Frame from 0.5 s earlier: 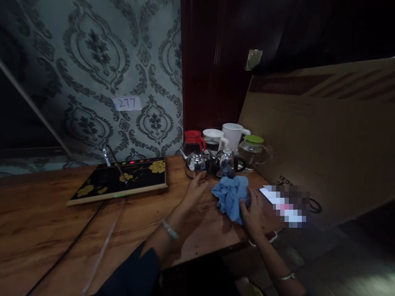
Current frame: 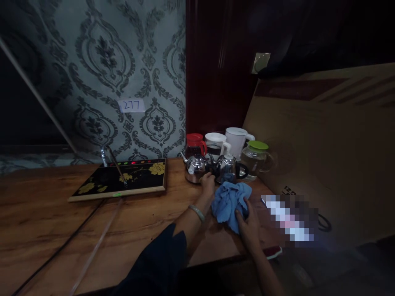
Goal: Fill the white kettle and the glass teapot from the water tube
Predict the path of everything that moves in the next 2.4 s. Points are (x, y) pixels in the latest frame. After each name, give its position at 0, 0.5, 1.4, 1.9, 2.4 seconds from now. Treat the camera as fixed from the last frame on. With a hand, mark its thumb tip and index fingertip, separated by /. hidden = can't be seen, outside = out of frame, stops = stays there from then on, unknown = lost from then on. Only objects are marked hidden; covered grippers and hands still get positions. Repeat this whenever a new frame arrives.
blue cloth: (231, 202) (230, 202) (230, 206) (232, 213) (232, 213)
steel kettle with black handle: (197, 170) (197, 173) (170, 229) (168, 234) (110, 261)
right hand: (238, 208)/(243, 197) (237, 208)/(242, 197) (225, 219)/(228, 202) (186, 202)/(188, 201) (135, 214)/(145, 207)

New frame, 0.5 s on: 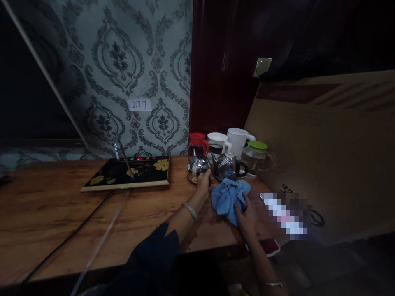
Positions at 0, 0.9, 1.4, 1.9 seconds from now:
blue cloth: (230, 198) (229, 200) (231, 206) (231, 206)
steel kettle with black handle: (199, 169) (174, 217) (172, 222) (124, 238)
left hand: (212, 167)/(210, 176) (161, 205)/(154, 229) (159, 209)/(153, 234) (94, 242)/(83, 280)
right hand: (236, 204)/(241, 194) (224, 211)/(228, 196) (189, 194)/(191, 194) (145, 200)/(153, 196)

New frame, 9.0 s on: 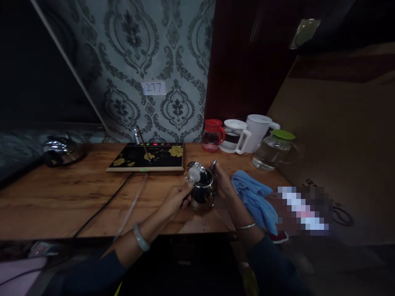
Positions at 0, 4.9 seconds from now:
right hand: (215, 161)/(209, 164) (267, 158)/(274, 154)

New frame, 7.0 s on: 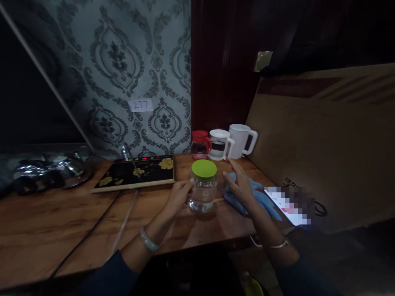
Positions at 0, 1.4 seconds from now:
glass jug with green lid: (203, 187) (161, 214)
left hand: (197, 178)/(191, 192) (150, 206)/(145, 232)
right hand: (222, 173)/(223, 158) (161, 214)/(143, 200)

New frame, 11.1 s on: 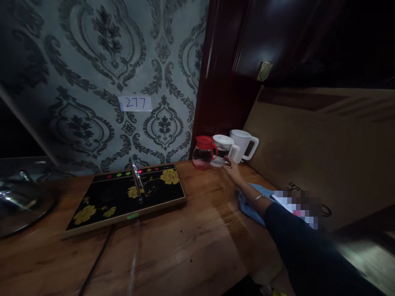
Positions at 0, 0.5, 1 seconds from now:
glass teapot with red lid and handle: (204, 153) (204, 153) (220, 172)
right hand: (220, 164)/(220, 156) (212, 150)/(211, 149) (219, 176)/(219, 174)

